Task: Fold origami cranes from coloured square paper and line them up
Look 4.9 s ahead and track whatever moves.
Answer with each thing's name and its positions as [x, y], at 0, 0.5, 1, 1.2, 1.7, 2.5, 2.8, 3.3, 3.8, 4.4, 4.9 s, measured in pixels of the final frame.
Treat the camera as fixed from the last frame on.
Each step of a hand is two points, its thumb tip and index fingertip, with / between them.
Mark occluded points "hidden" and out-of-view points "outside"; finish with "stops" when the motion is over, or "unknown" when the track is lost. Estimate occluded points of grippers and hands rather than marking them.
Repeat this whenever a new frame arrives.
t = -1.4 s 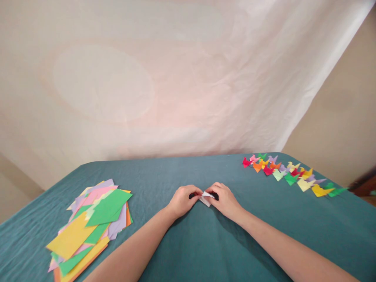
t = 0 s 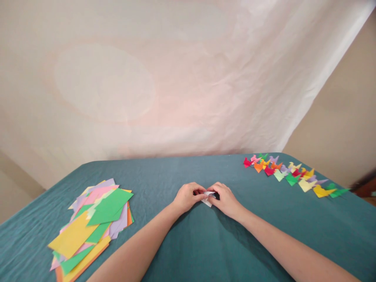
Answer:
right hand: [209, 198]/[206, 194] [208, 198]/[208, 191] [211, 196]/[209, 193] [212, 195]/[208, 193] [211, 195]/[207, 194] [211, 194]/[206, 194] [210, 194]/[205, 193] [213, 196]/[208, 194] [217, 201]/[209, 204] [215, 202]/[205, 203] [215, 203]/[205, 204]

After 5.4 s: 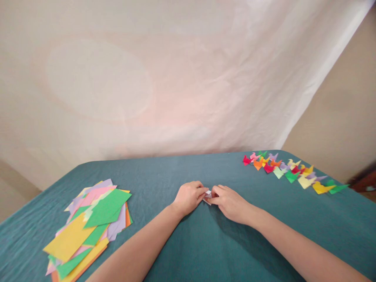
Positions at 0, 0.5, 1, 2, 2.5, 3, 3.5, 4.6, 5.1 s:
left hand: [207, 194]/[210, 192] [207, 194]/[210, 193] [208, 195]/[209, 196] [205, 196]/[202, 197] [206, 197]/[201, 199] [203, 197]/[204, 198] [199, 194]/[207, 194] [197, 197]/[206, 196] [200, 198]/[205, 198]
right hand: [215, 201]/[206, 204] [215, 201]/[206, 204] [214, 201]/[206, 204] [217, 201]/[207, 205] [219, 203]/[208, 206] [222, 198]/[207, 196] [218, 199]/[204, 196] [215, 202]/[204, 199] [215, 203]/[205, 202]

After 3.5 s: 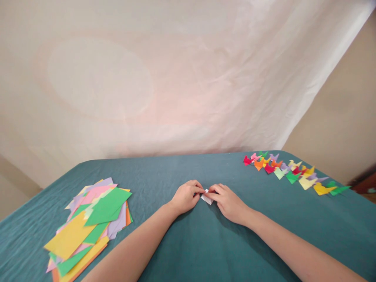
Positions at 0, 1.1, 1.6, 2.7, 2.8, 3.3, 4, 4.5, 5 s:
left hand: [199, 194]/[208, 194] [197, 196]/[206, 196] [201, 198]/[205, 197] [203, 200]/[204, 199] [204, 201]/[206, 199] [205, 204]/[215, 203] [197, 198]/[212, 200] [207, 199]/[211, 192] [207, 200]/[210, 189]
right hand: [218, 199]/[204, 196] [215, 202]/[204, 199] [215, 203]/[205, 202] [225, 207]/[210, 211] [223, 207]/[210, 210] [224, 205]/[210, 208] [212, 196]/[214, 195] [209, 200]/[212, 194] [210, 201]/[211, 194]

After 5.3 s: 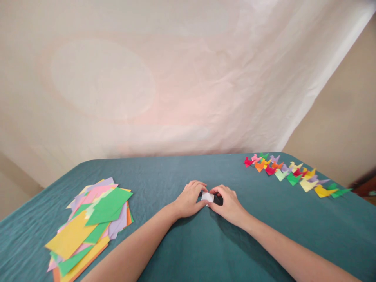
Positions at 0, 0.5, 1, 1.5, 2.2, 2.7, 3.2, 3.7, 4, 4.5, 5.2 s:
left hand: [208, 203]/[209, 193] [206, 192]/[208, 190] [203, 193]/[207, 194] [208, 203]/[211, 198] [206, 199]/[211, 194] [204, 198]/[210, 193] [203, 198]/[210, 193] [204, 198]/[210, 193] [205, 197]/[209, 191] [203, 197]/[208, 191] [201, 194]/[206, 189]
right hand: [210, 203]/[211, 195] [212, 196]/[212, 198] [216, 195]/[215, 200] [211, 197]/[211, 201] [219, 196]/[213, 197] [219, 196]/[212, 197] [218, 197]/[212, 197] [215, 199]/[210, 199] [214, 199]/[207, 196] [213, 200]/[205, 195] [215, 194]/[208, 193]

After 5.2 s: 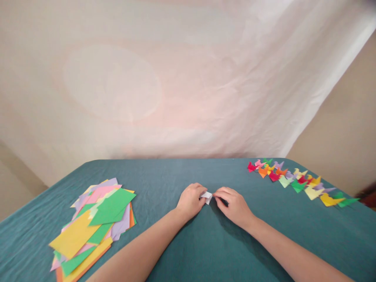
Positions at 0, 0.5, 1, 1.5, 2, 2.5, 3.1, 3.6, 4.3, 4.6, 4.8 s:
right hand: [218, 198]/[211, 197] [211, 194]/[205, 193] [211, 193]/[203, 192] [212, 194]/[204, 192] [211, 195]/[206, 194] [209, 194]/[205, 193] stops

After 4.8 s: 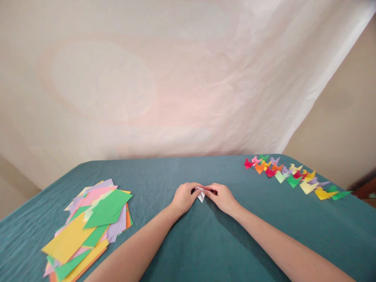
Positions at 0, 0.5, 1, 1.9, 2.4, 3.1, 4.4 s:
left hand: [201, 190]/[205, 189] [202, 189]/[205, 188] [202, 186]/[207, 188] [205, 195]/[207, 189] stops
right hand: [205, 191]/[201, 191] [204, 190]/[202, 191] [205, 191]/[202, 191] [205, 190]/[204, 192] [206, 192]/[204, 192] [207, 193]/[205, 194] [213, 201]/[208, 199]

